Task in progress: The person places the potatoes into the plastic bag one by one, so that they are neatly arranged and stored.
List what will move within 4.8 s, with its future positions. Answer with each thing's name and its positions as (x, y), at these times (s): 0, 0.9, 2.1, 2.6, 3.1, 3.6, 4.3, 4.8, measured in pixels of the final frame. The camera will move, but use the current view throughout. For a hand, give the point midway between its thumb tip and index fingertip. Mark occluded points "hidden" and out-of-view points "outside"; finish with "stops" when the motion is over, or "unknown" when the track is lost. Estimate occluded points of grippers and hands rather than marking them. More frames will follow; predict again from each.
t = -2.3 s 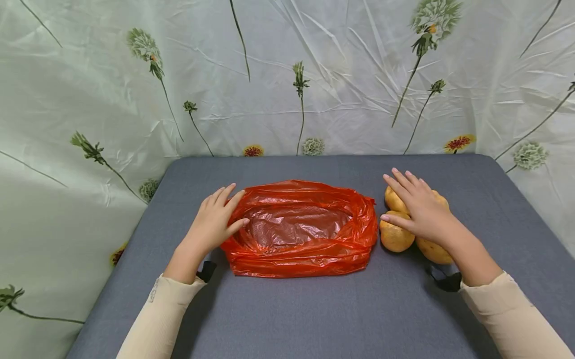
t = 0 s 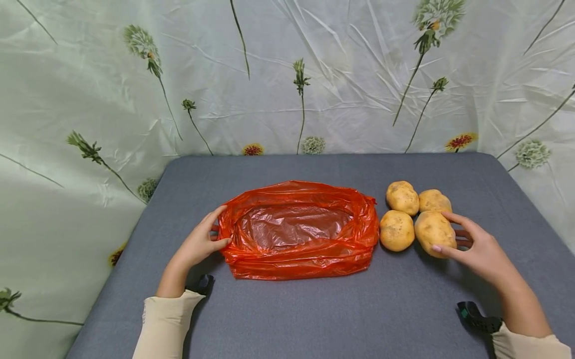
yellow potato: (435, 234) (399, 213) (315, 209) (285, 214) (262, 223) (252, 229) stops
right hand: (438, 230) (401, 211) (314, 207) (282, 212) (258, 219) (248, 226) (253, 221) (265, 217)

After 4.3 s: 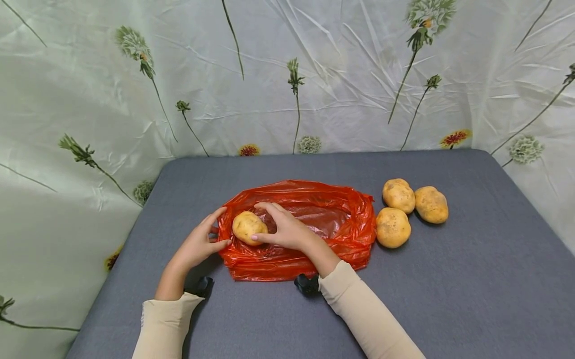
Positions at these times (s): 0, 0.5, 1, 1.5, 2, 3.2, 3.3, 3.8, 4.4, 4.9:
yellow potato: (393, 227) (393, 227) (393, 227) (393, 227) (393, 227) (396, 232) (397, 231) (396, 225) (377, 214) (347, 211)
right hand: (249, 222) (262, 217) (290, 213) (330, 211) (368, 213) (395, 225) (396, 224) (396, 219) (376, 210) (345, 206)

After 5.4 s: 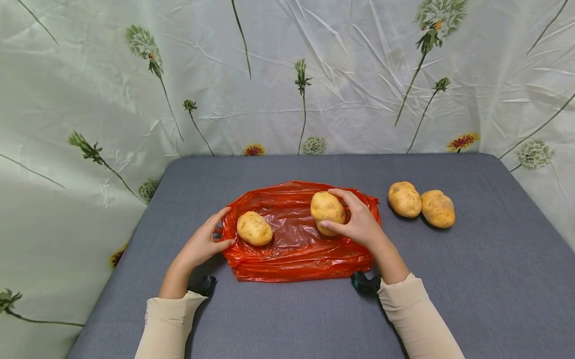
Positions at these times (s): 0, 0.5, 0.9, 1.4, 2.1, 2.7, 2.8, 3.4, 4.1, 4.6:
yellow potato: (328, 213) (301, 218) (289, 222) (284, 224) stops
right hand: (323, 208) (295, 212) (281, 217) (276, 218) (277, 217) (293, 207) (299, 206) (346, 198) (400, 197) (432, 196)

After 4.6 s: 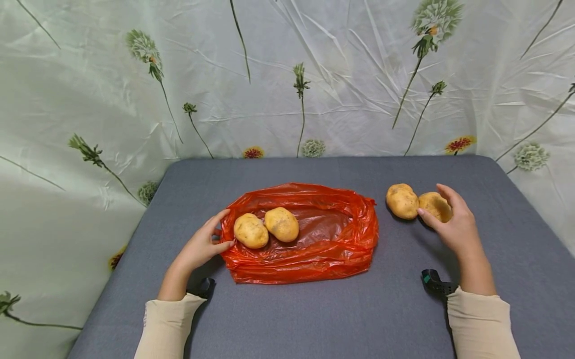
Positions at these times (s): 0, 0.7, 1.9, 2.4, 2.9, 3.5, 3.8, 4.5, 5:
yellow potato: (435, 208) (435, 210) (430, 200) (412, 199) (375, 200) (336, 207) (321, 215) (314, 224) (315, 225)
right hand: (430, 198) (441, 204) (434, 198) (414, 198) (377, 202) (335, 209) (318, 214) (311, 223) (317, 214)

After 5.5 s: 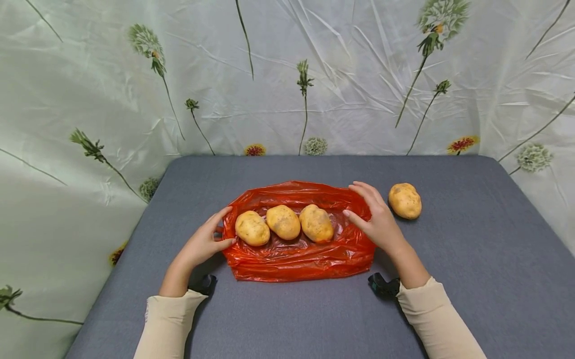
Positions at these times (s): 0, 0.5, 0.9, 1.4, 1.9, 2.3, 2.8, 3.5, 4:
yellow potato: (405, 200) (405, 200) (405, 200) (404, 200) (403, 199) (403, 194) (388, 189) (355, 209) (349, 221)
right hand: (346, 201) (387, 192) (406, 194) (409, 198) (406, 199) (408, 195) (393, 194) (358, 214) (348, 224)

